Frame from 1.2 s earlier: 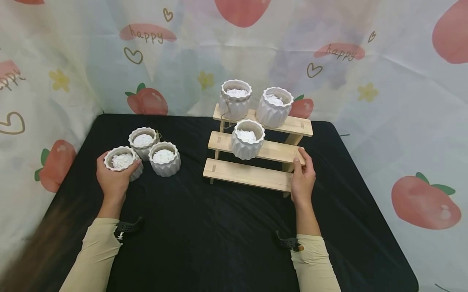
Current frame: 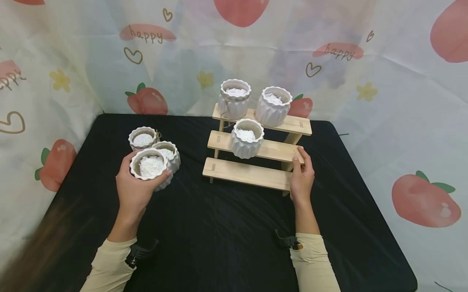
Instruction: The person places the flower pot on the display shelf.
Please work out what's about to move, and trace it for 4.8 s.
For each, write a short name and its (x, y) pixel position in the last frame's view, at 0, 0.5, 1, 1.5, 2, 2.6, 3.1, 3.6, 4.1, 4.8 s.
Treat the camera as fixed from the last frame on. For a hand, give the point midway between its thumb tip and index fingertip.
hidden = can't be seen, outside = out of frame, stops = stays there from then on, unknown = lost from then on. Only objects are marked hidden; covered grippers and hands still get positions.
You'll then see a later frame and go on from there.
white ribbed flower pot: (151, 168) (189, 171) (221, 171) (250, 171) (270, 168) (285, 164) (288, 156) (288, 148) (287, 144) (287, 145)
left hand: (165, 162) (204, 166) (236, 166) (265, 168) (285, 164) (300, 160) (301, 151) (301, 143) (300, 137) (300, 136)

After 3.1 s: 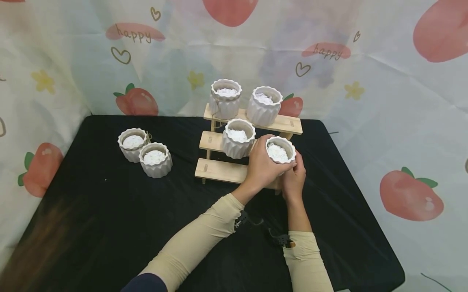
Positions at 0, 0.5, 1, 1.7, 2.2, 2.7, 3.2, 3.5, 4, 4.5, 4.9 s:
white ribbed flower pot: (279, 155) (280, 148) (279, 143) stops
left hand: (292, 150) (292, 142) (291, 137) (291, 135) (297, 131) (255, 149) (199, 154) (165, 161) (158, 166) (163, 163) (165, 157)

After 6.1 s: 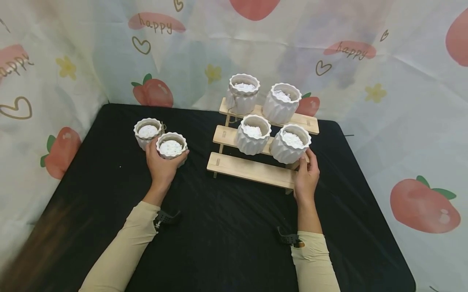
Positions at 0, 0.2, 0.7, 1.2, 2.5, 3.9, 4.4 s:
white ribbed flower pot: (172, 150) (174, 151) (194, 155) (212, 156) (225, 158) stops
left hand: (185, 144) (188, 144) (207, 148) (226, 150) (238, 152) (198, 147) (159, 146)

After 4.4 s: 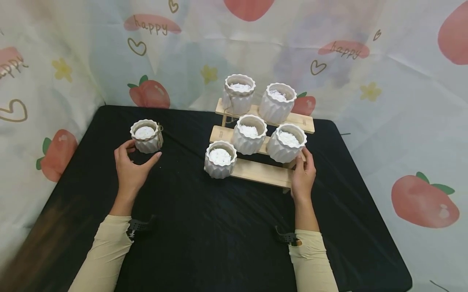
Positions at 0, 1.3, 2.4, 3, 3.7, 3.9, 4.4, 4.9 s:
white ribbed flower pot with twine: (146, 136) (146, 136) (145, 140) (152, 152) (191, 173) (209, 180) (246, 185) (264, 172)
left hand: (156, 147) (156, 133) (157, 132) (165, 145) (207, 168) (225, 177) (261, 184) (277, 170)

